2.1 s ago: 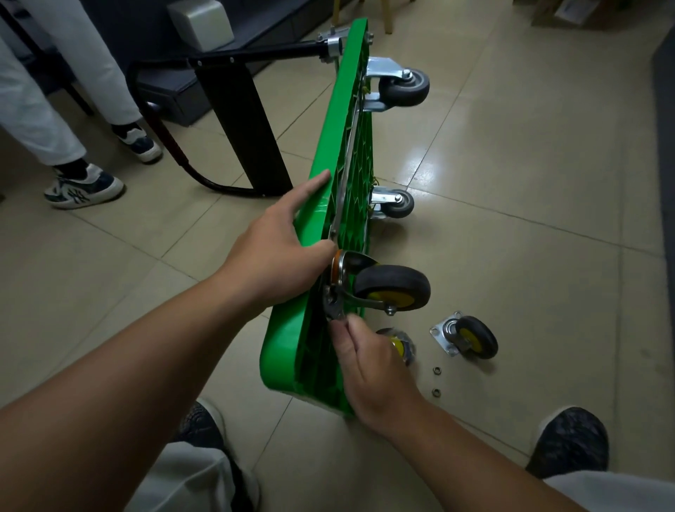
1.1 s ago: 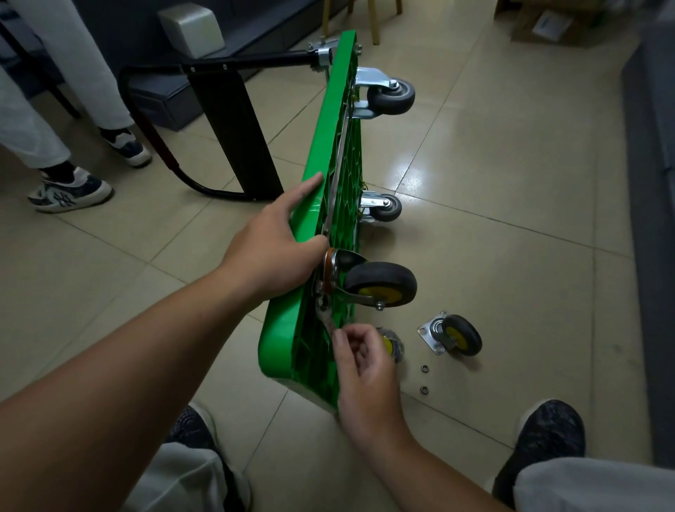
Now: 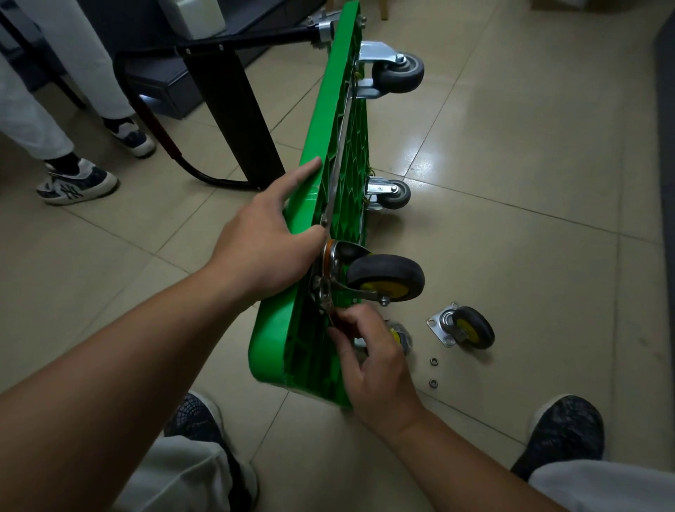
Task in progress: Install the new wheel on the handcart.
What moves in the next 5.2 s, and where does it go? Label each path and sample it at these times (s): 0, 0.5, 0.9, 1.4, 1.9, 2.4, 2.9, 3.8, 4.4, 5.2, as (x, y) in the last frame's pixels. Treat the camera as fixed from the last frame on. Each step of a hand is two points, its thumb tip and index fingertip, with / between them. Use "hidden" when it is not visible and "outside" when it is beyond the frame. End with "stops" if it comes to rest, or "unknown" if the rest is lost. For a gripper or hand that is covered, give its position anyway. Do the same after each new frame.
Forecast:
silver open-end wrench: (330, 319) (332, 318) (331, 321) (330, 324) (338, 385) (352, 320) (329, 314) (327, 374) (357, 367) (346, 318)
right hand: (334, 328)/(332, 320) (337, 329)/(333, 319) (331, 334)/(330, 322) (332, 335)/(330, 324) (318, 341)/(325, 343) (346, 341)/(352, 329) (323, 329)/(327, 323) (318, 325)/(321, 347) (335, 343)/(344, 352) (336, 327)/(350, 319)

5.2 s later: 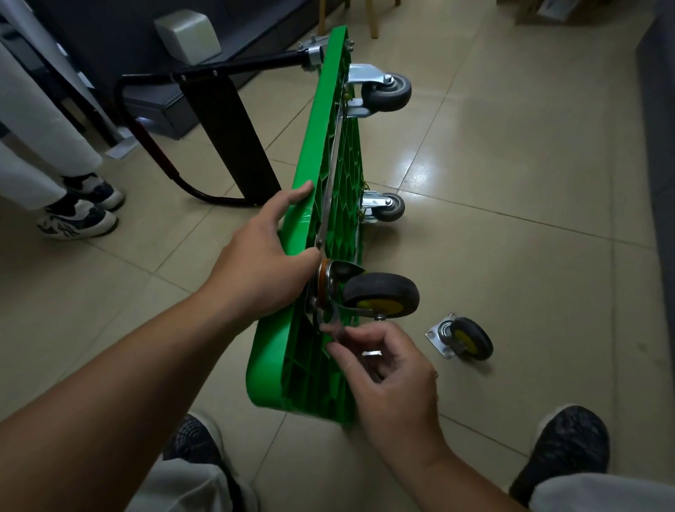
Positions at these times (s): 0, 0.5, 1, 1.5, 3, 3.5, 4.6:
silver open-end wrench: (340, 338) (330, 331) (318, 331) (332, 403) (314, 398) (348, 350) (349, 353)
left hand: (310, 251)/(313, 178) (312, 250)/(310, 176) (311, 249)/(308, 176) (317, 254)/(310, 175) (313, 243)/(309, 174) (320, 240)/(306, 172) (318, 237)/(307, 173)
right hand: (330, 347)/(343, 338) (339, 346)/(333, 330) (324, 347)/(316, 333) (312, 349)/(303, 371) (302, 340)/(300, 356) (344, 339)/(344, 334) (319, 302)/(318, 317)

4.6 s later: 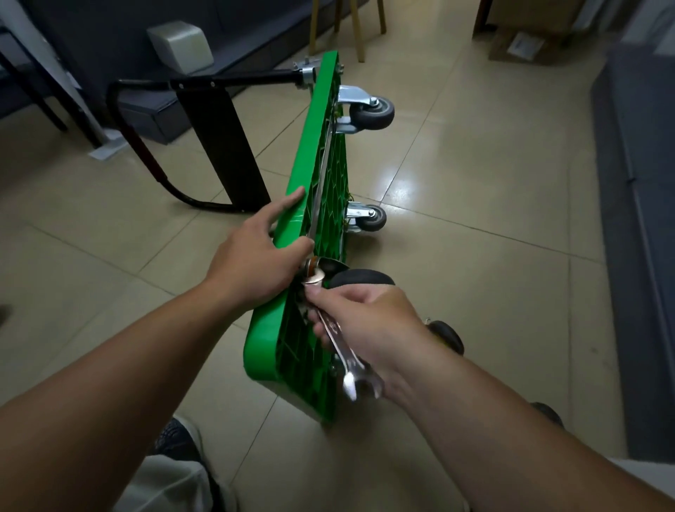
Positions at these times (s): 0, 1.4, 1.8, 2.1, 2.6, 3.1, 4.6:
silver open-end wrench: (336, 336) (309, 314) (321, 370) (345, 369) (320, 323) (309, 318) (310, 324)
right hand: (311, 290)/(309, 305) (315, 317)/(300, 317) (312, 317)/(306, 347) (339, 329)/(328, 353) (327, 330)/(314, 320) (310, 329)/(296, 331) (306, 332)/(305, 358)

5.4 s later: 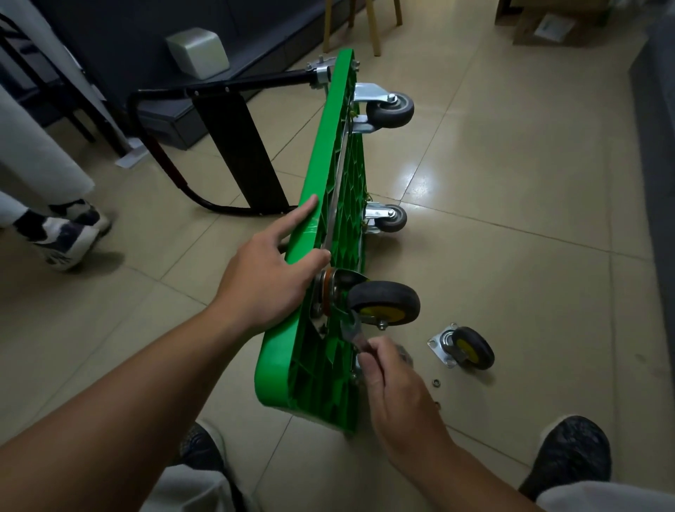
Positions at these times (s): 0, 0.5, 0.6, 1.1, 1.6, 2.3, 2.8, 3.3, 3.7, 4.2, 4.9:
silver open-end wrench: (361, 344) (328, 331) (322, 332) (326, 421) (327, 328) (320, 330) (312, 417) (329, 351) (321, 333) (312, 334) (320, 337)
left hand: (326, 246)/(314, 184) (322, 247)/(316, 187) (321, 245)/(314, 187) (325, 241)/(313, 181) (318, 249)/(314, 187) stops
right hand: (366, 353)/(355, 366) (326, 343)/(316, 348) (319, 342)/(308, 350) (301, 349)/(311, 402) (325, 337)/(325, 353) (312, 338)/(309, 369) (296, 363)/(298, 424) (326, 361)/(327, 368) (320, 344)/(314, 355) (307, 339)/(305, 388) (315, 349)/(317, 378)

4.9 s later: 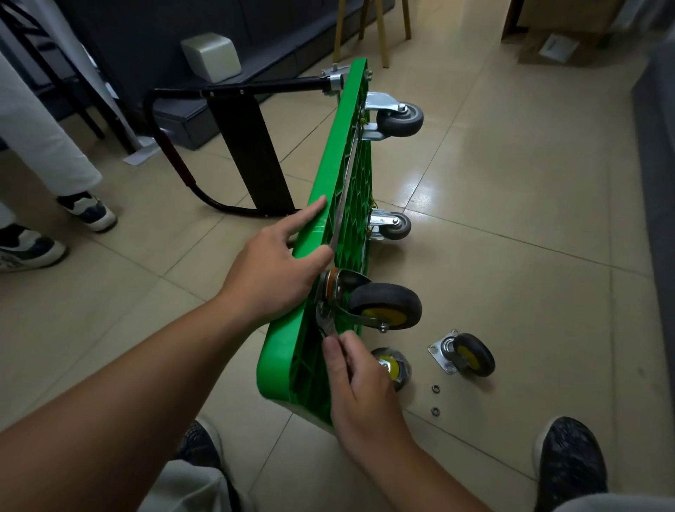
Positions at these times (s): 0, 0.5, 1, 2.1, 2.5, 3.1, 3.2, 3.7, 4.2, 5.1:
silver open-end wrench: (330, 330) (328, 326) (322, 325) (322, 375) (335, 354) (346, 344) (350, 346) (334, 332) (325, 333) (358, 339)
left hand: (327, 245)/(327, 186) (325, 243)/(327, 186) (322, 242)/(323, 186) (324, 238)/(322, 184) (325, 238)/(323, 183) (325, 238)/(322, 184) (325, 238)/(324, 183) (324, 239)/(323, 183) (321, 238)/(319, 185) (324, 253)/(311, 197)
right hand: (326, 342)/(326, 371) (327, 334)/(309, 335) (315, 331)/(295, 346) (316, 315)/(310, 382) (346, 351)/(326, 374) (361, 355)/(346, 360) (361, 356)/(347, 354) (340, 340)/(328, 343) (328, 345)/(317, 363) (366, 348)/(354, 348)

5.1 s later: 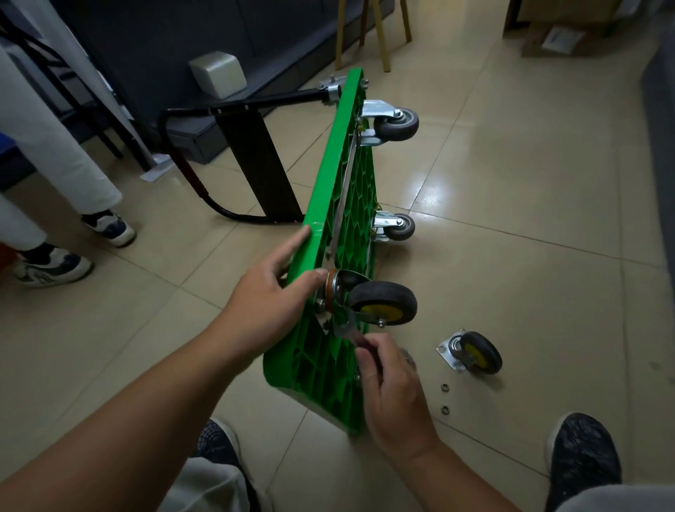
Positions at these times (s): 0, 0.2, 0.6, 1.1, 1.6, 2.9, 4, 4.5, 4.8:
green handcart: (337, 241) (339, 237) (338, 234) (325, 226) (307, 216) (312, 235) (295, 236) stops
silver open-end wrench: (356, 338) (339, 331) (326, 325) (310, 313) (276, 301) (394, 418) (391, 440) (396, 441) (396, 441)
left hand: (320, 260)/(307, 209) (314, 275)/(316, 227) (295, 266)/(314, 235) (298, 270)/(302, 221) (266, 258)/(276, 216) (267, 255)/(270, 215) (266, 249)/(267, 213) stops
right hand: (363, 346)/(355, 347) (343, 342)/(337, 346) (327, 339)/(318, 350) (311, 322)/(305, 342) (271, 310)/(261, 334) (402, 438)/(391, 416) (398, 436)/(402, 430) (402, 400)/(397, 398) (401, 403)/(400, 399)

